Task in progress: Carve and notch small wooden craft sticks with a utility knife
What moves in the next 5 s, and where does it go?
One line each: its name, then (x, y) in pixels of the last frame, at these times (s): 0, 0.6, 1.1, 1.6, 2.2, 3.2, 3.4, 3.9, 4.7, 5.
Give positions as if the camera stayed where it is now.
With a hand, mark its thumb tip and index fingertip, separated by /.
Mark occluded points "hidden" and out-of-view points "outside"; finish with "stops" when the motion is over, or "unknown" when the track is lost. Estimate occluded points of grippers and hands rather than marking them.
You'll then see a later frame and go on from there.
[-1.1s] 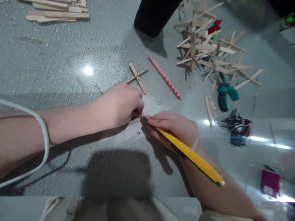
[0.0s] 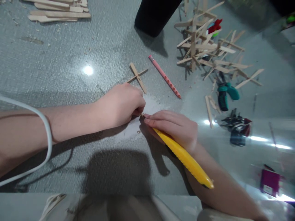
yellow utility knife: (178, 151) (180, 149) (195, 154) (189, 148) (182, 149) (178, 153) (185, 153) (221, 140) (211, 141) (218, 138)
left hand: (134, 109)/(135, 116) (134, 110)/(136, 116) (131, 110)/(136, 117) (136, 109)/(136, 115) (135, 109)/(137, 115) (135, 109)/(136, 114) (133, 109)/(136, 115) (143, 118)/(128, 122) (140, 114)/(133, 115) (138, 112)/(132, 113)
right hand: (147, 127)/(143, 127) (148, 126)/(144, 127) (156, 130)/(155, 129) (150, 125)/(147, 127) (149, 128)/(144, 127) (147, 126)/(142, 125) (153, 130)/(150, 128) (180, 119)/(172, 112) (162, 119)/(161, 118) (167, 117)/(167, 116)

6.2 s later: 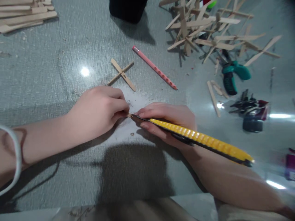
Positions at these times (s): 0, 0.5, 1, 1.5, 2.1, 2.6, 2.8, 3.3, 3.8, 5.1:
yellow utility knife: (190, 136) (182, 148) (157, 148) (139, 147) (167, 198) (173, 216) (185, 196) (214, 147) (194, 138) (180, 147)
wooden craft stick: (130, 115) (130, 115) (138, 124) (143, 143) (135, 129) (133, 102) (134, 107) (132, 116) stops
left hand: (124, 109)/(124, 115) (123, 110)/(123, 115) (130, 123)/(131, 124) (132, 140)/(125, 147) (129, 125)/(129, 130) (117, 99)/(120, 106) (125, 104)/(127, 106) (123, 107)/(125, 112) (122, 107)/(124, 115) (123, 108)/(123, 112)
right hand: (138, 125)/(138, 124) (137, 128)/(132, 128) unknown

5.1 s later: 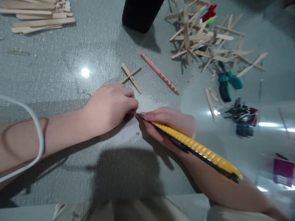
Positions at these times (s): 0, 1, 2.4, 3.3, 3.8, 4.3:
yellow utility knife: (187, 144) (188, 139) (203, 140) (195, 148) (192, 152) (184, 148)
left hand: (130, 108)/(129, 112) (129, 106)/(129, 110) (137, 112)/(141, 119) (136, 110)/(140, 116) (136, 112)/(138, 117) (131, 111)/(135, 116)
right hand: (145, 123)/(141, 125) (143, 123)/(142, 125) (153, 125)/(153, 122) unknown

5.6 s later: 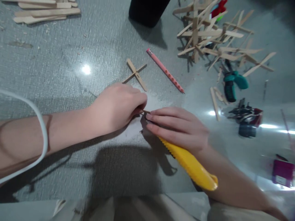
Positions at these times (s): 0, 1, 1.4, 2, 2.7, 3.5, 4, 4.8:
yellow utility knife: (181, 155) (148, 156) (145, 154) (199, 193) (192, 165) (252, 150) (264, 140) (232, 136)
wooden craft stick: (143, 112) (155, 149) (147, 145) (152, 130) (151, 115) (148, 103) (144, 115) (142, 115)
left hand: (139, 108)/(137, 111) (143, 150)/(134, 157) unknown
right hand: (151, 130)/(145, 132) (152, 160)/(162, 179) (141, 182)/(133, 180) (155, 132)/(151, 142) (158, 130)/(157, 135) (182, 120)/(189, 119) (203, 112)/(200, 112) (165, 118)/(164, 120)

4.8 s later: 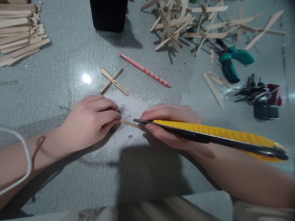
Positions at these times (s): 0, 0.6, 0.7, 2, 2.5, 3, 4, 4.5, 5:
yellow utility knife: (207, 135) (197, 134) (195, 135) (187, 143) (183, 149) (184, 148) (184, 149) (201, 133) hidden
wooden craft stick: (126, 122) (127, 122) (127, 122) (127, 127) (127, 127) (127, 126) (127, 127) (128, 127) (123, 143)
left hand: (119, 118)/(119, 122) (119, 119)/(118, 123) (119, 118)/(119, 122) (120, 129)/(115, 132) (120, 140)/(124, 126) (122, 141)/(122, 125) (123, 143)/(122, 125) (121, 136)/(119, 131) (129, 131)/(138, 125)
right hand: (144, 123)/(142, 126) (137, 123)/(135, 124) (137, 123)/(134, 125) (134, 135)/(129, 135) (136, 136)/(132, 136) (139, 137)/(134, 138) (140, 137)/(135, 140) (143, 124)/(141, 125) unknown

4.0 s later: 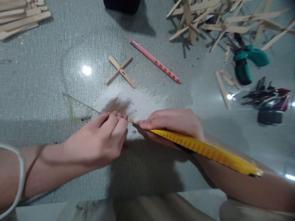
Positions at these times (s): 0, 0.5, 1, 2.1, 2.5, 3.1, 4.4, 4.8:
yellow utility knife: (196, 147) (218, 132) hidden (199, 148) (197, 148) (193, 162) (174, 184) (172, 191)
wooden craft stick: (132, 121) (133, 121) (127, 137) (131, 120) (131, 120) (131, 120) (134, 126) (137, 131)
left hand: (127, 138)/(126, 119) (125, 130)/(123, 125) (135, 126)/(143, 120) (125, 114)/(126, 122) (123, 114)/(127, 122) (122, 113)/(126, 122) (125, 121)/(128, 130) (126, 122)/(130, 133)
right hand: (146, 133)/(140, 135) (150, 119)/(149, 120) unknown

